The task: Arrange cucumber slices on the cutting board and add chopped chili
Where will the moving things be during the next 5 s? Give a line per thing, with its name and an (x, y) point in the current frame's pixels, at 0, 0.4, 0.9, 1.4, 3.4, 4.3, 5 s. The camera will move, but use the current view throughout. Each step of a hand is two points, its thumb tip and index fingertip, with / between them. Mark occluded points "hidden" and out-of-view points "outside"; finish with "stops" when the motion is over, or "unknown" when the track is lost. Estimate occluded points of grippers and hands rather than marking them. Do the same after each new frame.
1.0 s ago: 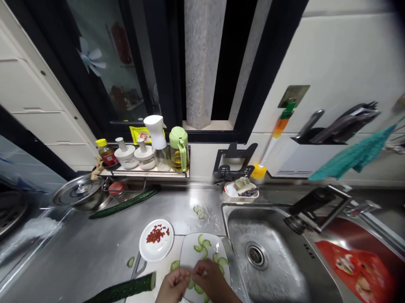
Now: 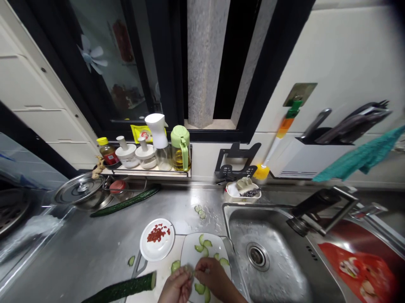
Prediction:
thin cucumber slice: (192, 271) (191, 266) (191, 261) (195, 260) stops
half-moon cucumber slice: (188, 269) (187, 268) (185, 266) (180, 266) (185, 265) (185, 265) (188, 259)
half-moon cucumber slice: (175, 266) hidden hidden hidden (176, 271) (187, 276) (192, 269)
left hand: (192, 270)/(186, 270) (186, 264)/(182, 273) (182, 262)/(182, 265) (182, 263)/(183, 261) (173, 270)/(174, 273) (185, 268)/(185, 278) (185, 257)/(185, 263)
right hand: (198, 274)/(198, 276) (198, 261)/(194, 266) (196, 257)/(193, 256) (201, 259)/(199, 260) (206, 289)/(200, 284) (194, 279)/(193, 283) (199, 271)/(196, 267)

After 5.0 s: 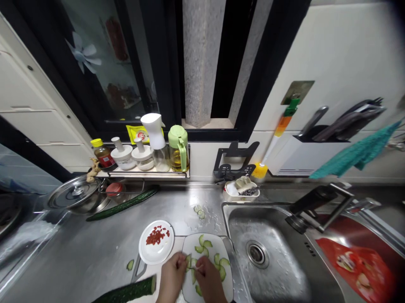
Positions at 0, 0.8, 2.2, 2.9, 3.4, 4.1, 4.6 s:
left hand: (185, 259)/(186, 265) (184, 256)/(187, 258) (165, 238)/(168, 240) (164, 234)/(167, 237) (187, 264)/(190, 270) stops
right hand: (199, 272)/(196, 268) (200, 267)/(194, 269) (202, 280)/(199, 280) (206, 285)/(202, 284) (204, 276)/(198, 275) (198, 271)/(191, 266) (199, 272)/(190, 266)

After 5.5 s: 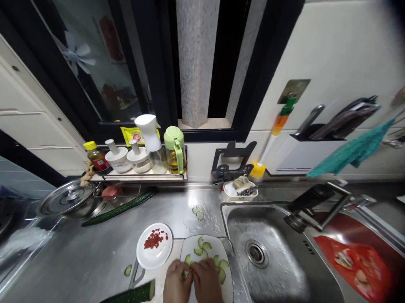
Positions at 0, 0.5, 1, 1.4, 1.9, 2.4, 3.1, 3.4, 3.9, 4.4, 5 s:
left hand: (186, 270)/(188, 272) (186, 269)/(190, 270) (187, 268)/(191, 269) (187, 269)/(190, 267) (186, 267)/(191, 268) (186, 269)/(190, 266) (156, 242)/(158, 239) (156, 241)/(159, 239) (164, 244)/(165, 246) (198, 248)/(202, 252) (199, 247)/(204, 251)
right hand: (197, 271)/(190, 271) (197, 271)/(189, 270) (196, 270)/(189, 271) (196, 270)/(189, 269) (196, 271)/(189, 268) (197, 270)/(189, 267) (204, 282)/(198, 284) (206, 282)/(199, 280) (207, 278)/(200, 278) (213, 261)/(205, 254) (212, 259)/(203, 249)

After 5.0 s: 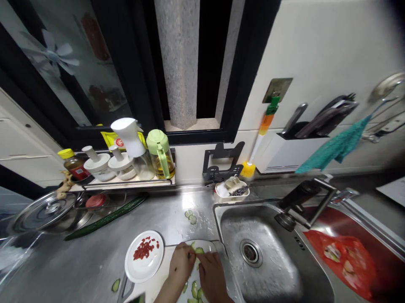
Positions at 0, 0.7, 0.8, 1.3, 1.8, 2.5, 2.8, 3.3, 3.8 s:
left hand: (191, 253)/(196, 256) (189, 253)/(194, 252) (187, 254)/(192, 252) (145, 251)/(150, 250) (155, 247)/(158, 252) (176, 262)/(178, 269) (203, 276)/(207, 282) (207, 274)/(211, 283) (206, 273)/(211, 281)
right hand: (205, 265)/(195, 254) (205, 264)/(196, 254) (206, 263)/(196, 255) (203, 274)/(195, 269) (200, 281)/(192, 276) (225, 286)/(215, 278) (226, 288)/(217, 279) (221, 282)/(212, 273) (218, 279)/(211, 273)

